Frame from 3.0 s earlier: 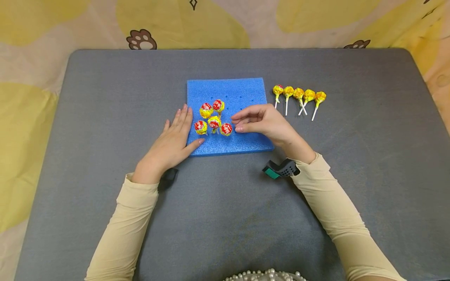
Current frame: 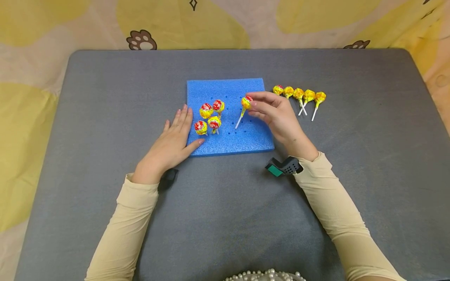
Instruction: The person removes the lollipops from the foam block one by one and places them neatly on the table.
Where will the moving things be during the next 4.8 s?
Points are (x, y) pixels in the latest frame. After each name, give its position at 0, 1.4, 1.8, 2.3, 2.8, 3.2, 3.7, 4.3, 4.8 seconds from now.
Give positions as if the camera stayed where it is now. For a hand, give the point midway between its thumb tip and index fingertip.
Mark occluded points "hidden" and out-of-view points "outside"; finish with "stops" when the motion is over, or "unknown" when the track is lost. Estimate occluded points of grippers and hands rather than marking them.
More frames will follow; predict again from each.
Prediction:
yellow and red wrapped lollipop: (245, 105) (274, 97) (299, 88) (316, 86) (326, 88) (335, 90) (334, 98) (332, 100) (331, 101)
right hand: (247, 99) (275, 91) (300, 82) (317, 79) (327, 82) (337, 85) (337, 92) (334, 96) (333, 96)

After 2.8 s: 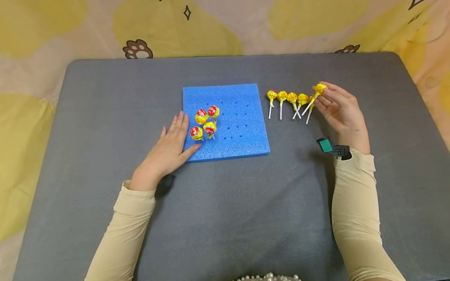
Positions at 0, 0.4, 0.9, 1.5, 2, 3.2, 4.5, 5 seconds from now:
yellow and red wrapped lollipop: (318, 92) (327, 94) (326, 101) (325, 103) (323, 104) stops
right hand: (319, 86) (329, 89) (329, 96) (327, 99) (326, 99) (324, 99) (313, 84) (262, 91)

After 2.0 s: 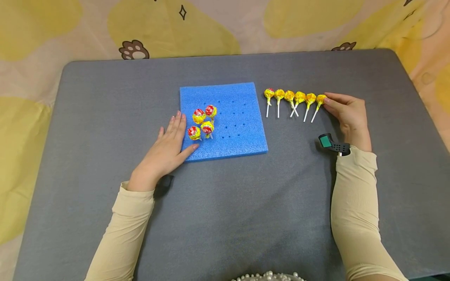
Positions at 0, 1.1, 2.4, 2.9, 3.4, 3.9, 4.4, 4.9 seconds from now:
right hand: (323, 96) (321, 97) (310, 82) (259, 90) (226, 105) (215, 109) stops

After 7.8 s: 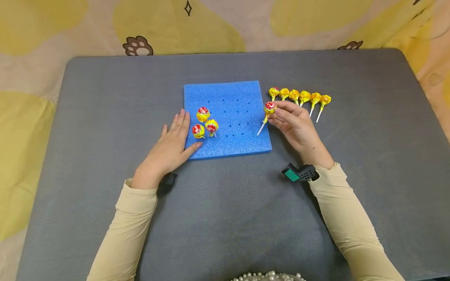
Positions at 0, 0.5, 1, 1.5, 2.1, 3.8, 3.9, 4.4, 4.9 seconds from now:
yellow and red wrapped lollipop: (269, 110) (286, 107) (282, 118) (280, 121) stops
right hand: (271, 106) (288, 103) (282, 115) (278, 118) (276, 119) (281, 119) (281, 119) (254, 116) (215, 125)

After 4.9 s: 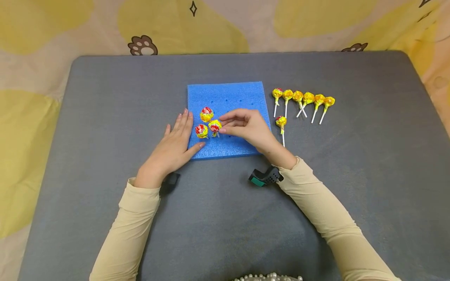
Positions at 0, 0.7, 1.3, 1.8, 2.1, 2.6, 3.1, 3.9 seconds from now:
yellow and red wrapped lollipop: (214, 127) (215, 127) (216, 127) (218, 125) (220, 124) (225, 122) (235, 127) (246, 132)
right hand: (218, 125) (214, 129) (215, 128) (217, 127) (218, 125) (225, 122) (235, 127) (246, 129)

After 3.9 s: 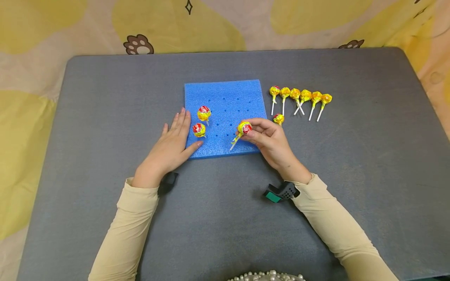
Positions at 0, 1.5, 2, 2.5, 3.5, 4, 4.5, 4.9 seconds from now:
yellow and red wrapped lollipop: (243, 130) (294, 106) (302, 105) (303, 109) (292, 120) stops
right hand: (243, 128) (296, 102) (304, 100) (304, 105) (291, 117) (288, 118) (288, 120) (291, 122)

